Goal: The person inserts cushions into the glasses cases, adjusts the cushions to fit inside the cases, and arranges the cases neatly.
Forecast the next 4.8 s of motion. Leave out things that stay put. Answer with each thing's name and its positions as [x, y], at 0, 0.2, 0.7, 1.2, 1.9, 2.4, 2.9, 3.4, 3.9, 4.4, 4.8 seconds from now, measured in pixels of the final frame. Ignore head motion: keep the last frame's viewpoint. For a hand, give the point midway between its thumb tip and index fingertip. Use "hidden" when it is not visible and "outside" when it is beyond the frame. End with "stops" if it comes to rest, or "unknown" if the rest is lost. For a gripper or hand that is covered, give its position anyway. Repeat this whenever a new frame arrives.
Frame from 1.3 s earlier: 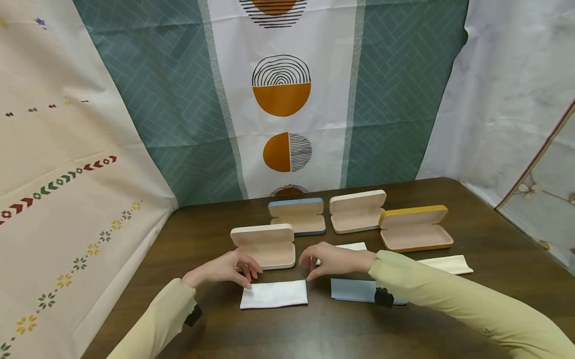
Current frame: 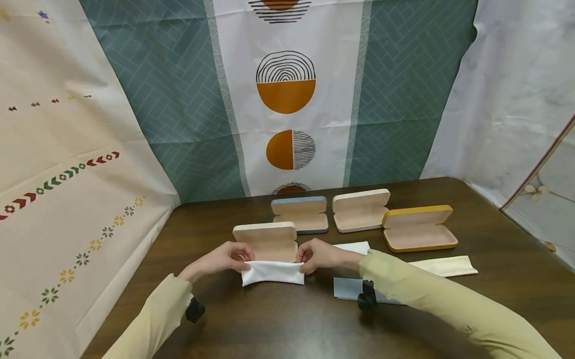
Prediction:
folded white cloth: [273, 272] [269, 262] [265, 254] stops
left hand: [249, 267] [242, 255] [241, 252] [242, 253] [240, 253] [238, 252] [234, 245] [233, 234] [240, 229] stops
right hand: [296, 269] [293, 256] [289, 249] [286, 250] [286, 253] [288, 253] [295, 239] [288, 228] stops

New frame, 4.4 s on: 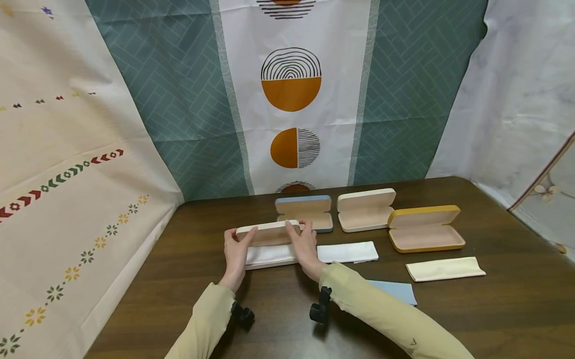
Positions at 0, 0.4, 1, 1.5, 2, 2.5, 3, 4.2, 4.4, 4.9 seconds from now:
white glasses case: [269, 242] [270, 243] [270, 246] [270, 248] [271, 249] [270, 251] [271, 251] [240, 241] [235, 237] [232, 233]
left hand: [245, 229] [246, 232] [246, 238] [246, 241] [245, 242] [244, 240] [244, 247] [212, 241] [208, 237] [205, 231]
right hand: [290, 223] [290, 224] [291, 230] [289, 234] [290, 234] [291, 237] [290, 244] [257, 239] [252, 235] [249, 230]

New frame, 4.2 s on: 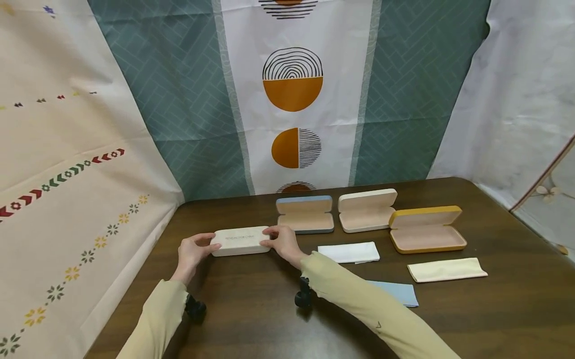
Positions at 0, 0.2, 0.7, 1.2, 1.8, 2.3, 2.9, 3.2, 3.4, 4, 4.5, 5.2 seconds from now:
white glasses case: [241, 241] [235, 237] [233, 233] stops
folded white cloth: [349, 253] [349, 253] [349, 253] [349, 253] [349, 253] [349, 253] [354, 253] [353, 253] [352, 253] [350, 241] [353, 232] [398, 232]
left hand: [213, 241] [209, 237] [206, 231] [211, 225] [271, 210] [319, 230] [322, 248] [321, 248] [320, 250] [319, 239] [325, 231] [374, 236]
right hand: [258, 239] [253, 235] [250, 230] [256, 222] [297, 215] [345, 228] [364, 247] [365, 247] [366, 249] [364, 232] [370, 225] [418, 227]

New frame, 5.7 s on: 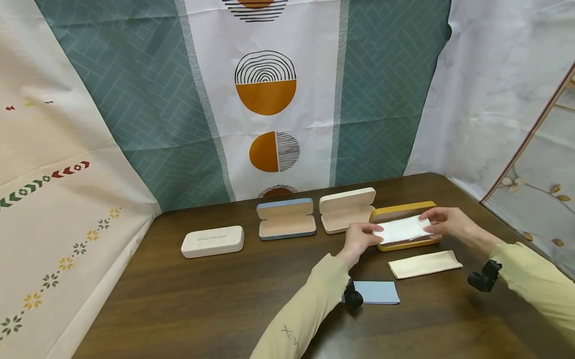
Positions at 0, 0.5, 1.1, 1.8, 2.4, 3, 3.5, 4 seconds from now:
left hand: [381, 237] [386, 237] [385, 238] [375, 223] [379, 213] [378, 213] [381, 220] [382, 224]
right hand: [420, 225] [425, 226] [422, 228] [438, 210] [431, 205] [431, 206] [430, 212] [434, 212]

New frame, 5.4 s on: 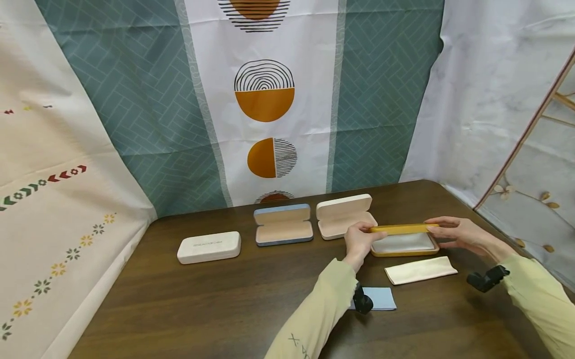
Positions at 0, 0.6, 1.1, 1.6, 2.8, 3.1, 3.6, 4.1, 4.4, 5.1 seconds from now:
yellow glasses case: [403, 237] [403, 239] [402, 240] [378, 243] [301, 261] [284, 265] [243, 273] [207, 281] [196, 281] [193, 281]
left hand: [380, 231] [379, 235] [377, 244] [353, 246] [273, 263] [257, 266] [215, 276] [179, 282] [167, 284] [169, 271]
right hand: [427, 227] [428, 230] [424, 236] [402, 240] [325, 253] [309, 256] [270, 267] [235, 276] [222, 277] [251, 263]

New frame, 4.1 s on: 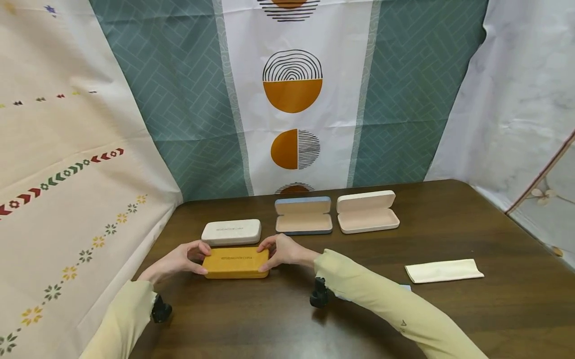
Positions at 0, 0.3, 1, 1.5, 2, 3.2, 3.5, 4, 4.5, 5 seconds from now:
yellow glasses case: [235, 262] [225, 262] stops
folded blue cloth: [405, 288] [405, 288] [405, 288] [405, 288] [405, 288] [389, 270] [368, 243] [344, 226] [321, 221] [306, 218]
left hand: [204, 264] [193, 265] [195, 253] [247, 235] [324, 260] [339, 270] [324, 245] [309, 225] [291, 220] [281, 220]
right hand: [256, 262] [244, 262] [272, 251] [342, 243] [384, 267] [392, 267] [373, 240] [357, 223] [334, 218] [322, 219]

